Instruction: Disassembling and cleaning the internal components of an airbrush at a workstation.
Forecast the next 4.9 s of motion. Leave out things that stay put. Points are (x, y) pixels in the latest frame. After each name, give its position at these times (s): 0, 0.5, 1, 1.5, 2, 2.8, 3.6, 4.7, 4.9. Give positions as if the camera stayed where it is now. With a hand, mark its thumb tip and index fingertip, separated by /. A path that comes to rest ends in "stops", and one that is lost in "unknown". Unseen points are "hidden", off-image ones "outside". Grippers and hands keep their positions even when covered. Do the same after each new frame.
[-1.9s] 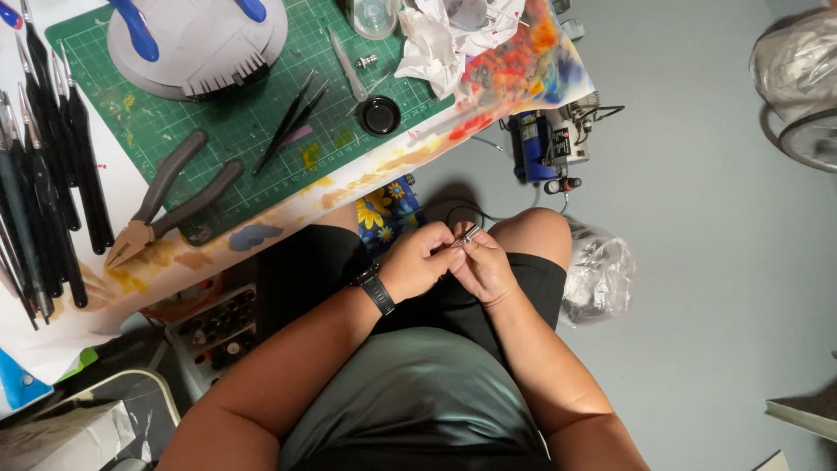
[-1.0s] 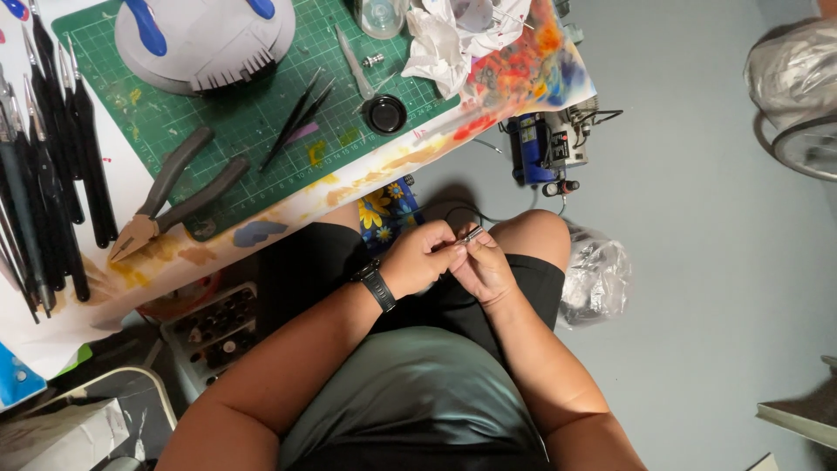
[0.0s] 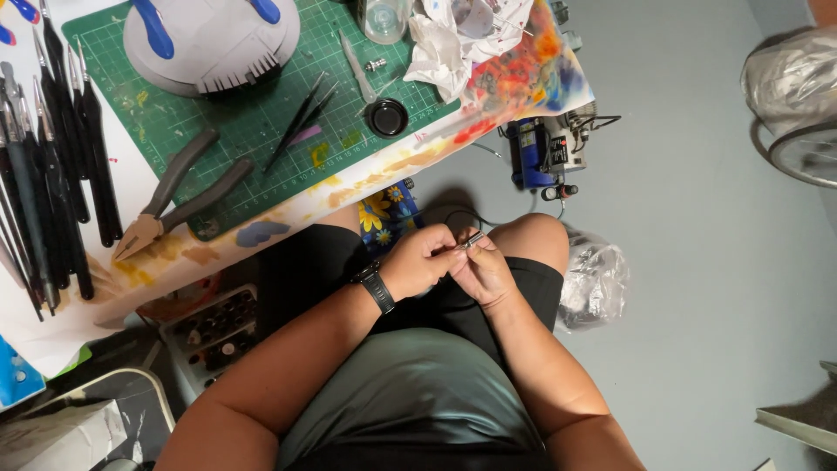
silver metal airbrush body: (469, 241) (470, 242) (448, 220) (441, 221) (440, 225) (450, 236) (450, 235) (457, 233) (456, 232)
left hand: (456, 255)/(455, 255) (457, 255)/(456, 255) (442, 227)/(451, 235) (458, 240)/(463, 227) (456, 240)/(459, 248) (446, 230)/(452, 243) (446, 236)/(449, 239) stops

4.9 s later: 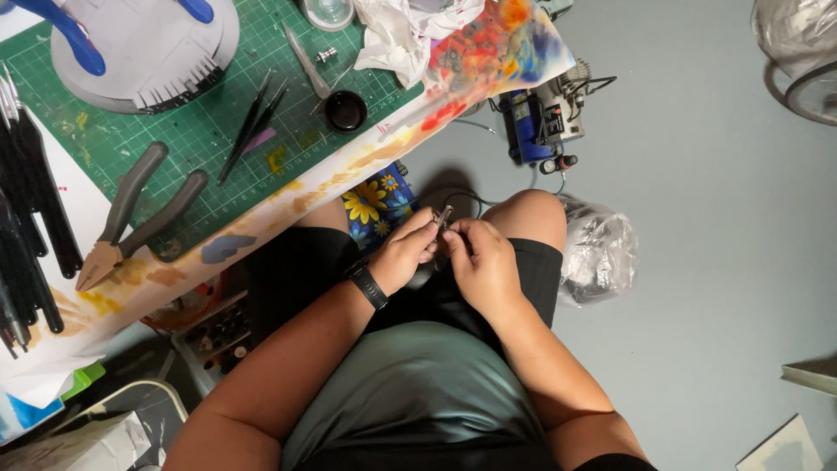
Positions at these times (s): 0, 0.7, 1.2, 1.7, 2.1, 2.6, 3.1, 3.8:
silver metal airbrush body: (442, 220) (438, 223) (438, 223) (443, 221) (456, 230) (459, 235) (454, 224) (461, 238)
left hand: (432, 227)/(442, 230) (433, 225)/(439, 227) (431, 226)/(443, 226) (438, 226)/(446, 230) (445, 241)/(442, 230) (451, 247)/(448, 227) (454, 235)/(450, 226) (462, 237)/(472, 233)
right hand: (443, 232)/(450, 230) (447, 229)/(446, 236) (439, 230)/(445, 226) (448, 227)/(447, 229) (460, 232)/(450, 226) (459, 235)/(451, 232) (464, 226)/(457, 222) (459, 239)/(471, 231)

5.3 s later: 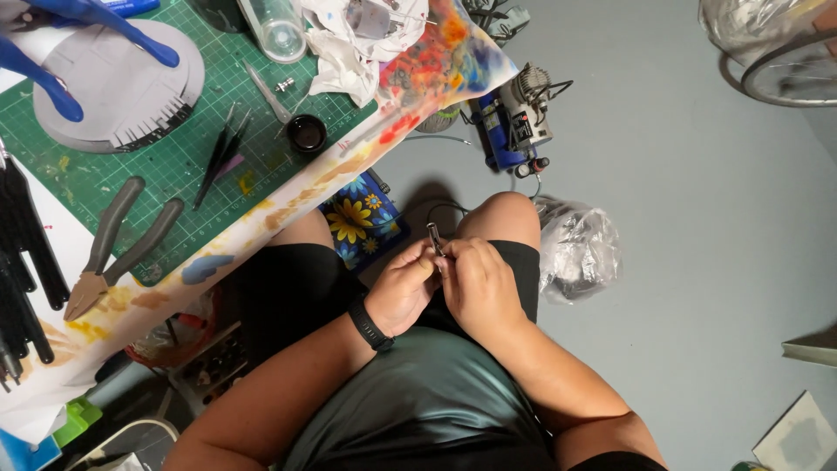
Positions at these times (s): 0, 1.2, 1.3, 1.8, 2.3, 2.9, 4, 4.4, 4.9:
silver metal airbrush body: (435, 242) (437, 246) (438, 245) (439, 245) (441, 247) (442, 248) (414, 245) (428, 259) (437, 271)
left hand: (435, 249)/(451, 242) (434, 250)/(451, 245) (434, 252)/(450, 247) (435, 252)/(451, 248) (438, 253)/(455, 247) (438, 254)/(454, 248) (430, 247)/(429, 252) (442, 267)/(435, 276) (427, 269)/(411, 277)
right hand: (435, 254)/(444, 247) (435, 256)/(446, 249) (436, 255)/(445, 249) (437, 255)/(447, 248) (439, 254)/(449, 248) (444, 252)/(450, 243) (432, 265)/(435, 247) (445, 274)/(446, 270) (459, 271)/(451, 268)

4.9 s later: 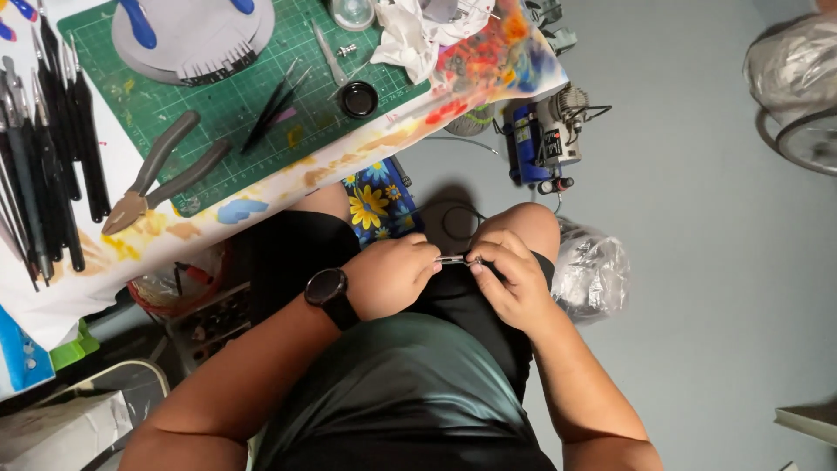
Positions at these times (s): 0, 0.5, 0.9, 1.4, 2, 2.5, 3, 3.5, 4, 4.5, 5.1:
silver metal airbrush body: (450, 260) (453, 267) (454, 266) (459, 261) (463, 261) (464, 282) stops
left hand: (441, 257)/(423, 263) (443, 263)/(428, 263) (445, 273)/(431, 273) (448, 269)/(447, 248) (455, 246)/(444, 247) (470, 279)/(449, 277) (458, 289)/(468, 275) (460, 292)/(468, 277) (472, 296)/(465, 275) stops
right hand: (473, 263)/(466, 258) (465, 266)/(457, 254) (461, 271)/(459, 253) (466, 268)/(469, 256) (466, 265)/(470, 250) (464, 286)/(467, 267) (470, 292)/(474, 279) (475, 302)/(483, 286) (475, 298)/(482, 286) stops

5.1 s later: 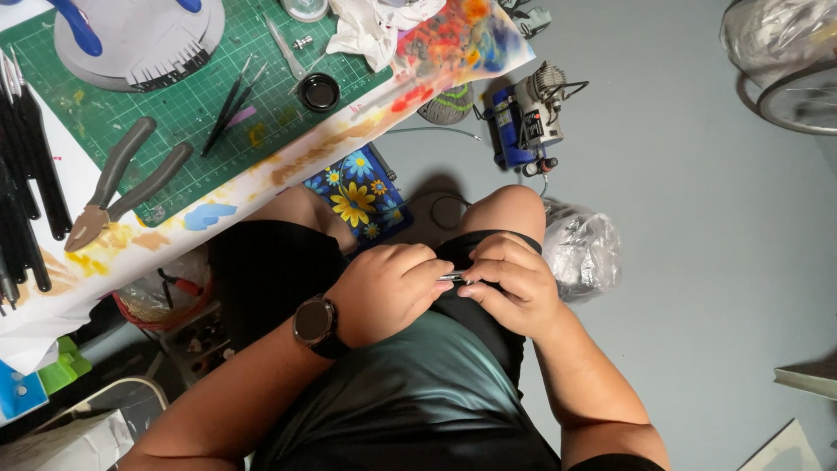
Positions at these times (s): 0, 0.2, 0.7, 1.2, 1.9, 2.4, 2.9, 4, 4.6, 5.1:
silver metal airbrush body: (451, 277) (452, 277) (452, 277) (450, 279) (452, 278) (455, 265) (444, 250) (459, 211) stops
left hand: (454, 287)/(449, 266) (455, 286)/(448, 266) (457, 282)/(446, 267) (444, 285)/(447, 270) (450, 254)/(438, 264) (449, 270)/(452, 270) (425, 257)/(430, 250) (326, 233)/(299, 215) (310, 239)/(306, 217) (302, 248)/(295, 216)
right hand: (460, 284)/(463, 277) (460, 285)/(463, 277) (460, 284)/(463, 274) (458, 283)/(458, 275) (455, 283)/(454, 270) (456, 271)/(462, 255) (442, 255)/(441, 239) (468, 211)/(464, 209) stops

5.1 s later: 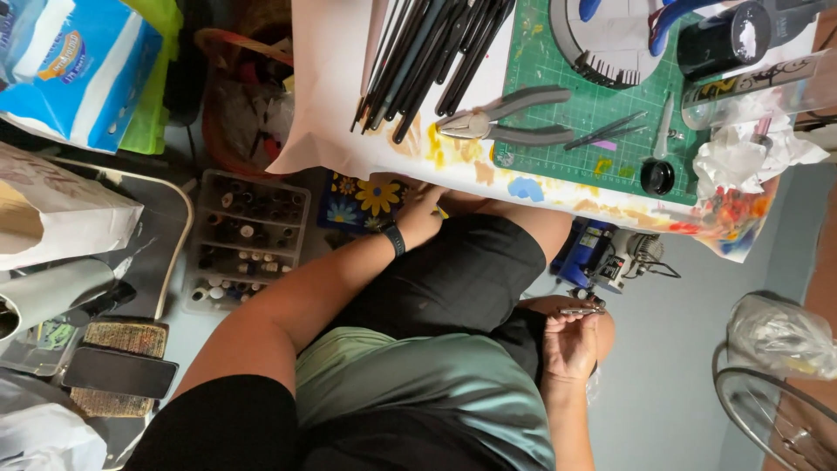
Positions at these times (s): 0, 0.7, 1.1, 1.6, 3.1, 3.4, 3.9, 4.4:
silver metal airbrush body: (582, 309) (583, 310) (574, 310) (561, 321) (562, 314) (571, 324) (575, 329) (578, 334)
left hand: (430, 214)/(449, 188) (429, 203)/(432, 183) (525, 299)/(535, 297) outside (559, 323)/(561, 310) (572, 331)/(568, 312) (575, 334)/(563, 323) (588, 341)/(559, 329)
right hand: (593, 316)/(589, 309) (592, 318)/(585, 311) (592, 317)/(584, 316) (577, 327)/(570, 322) (561, 314)/(556, 306) (564, 320)/(559, 311) (564, 323)/(560, 314) (562, 327)/(559, 318)

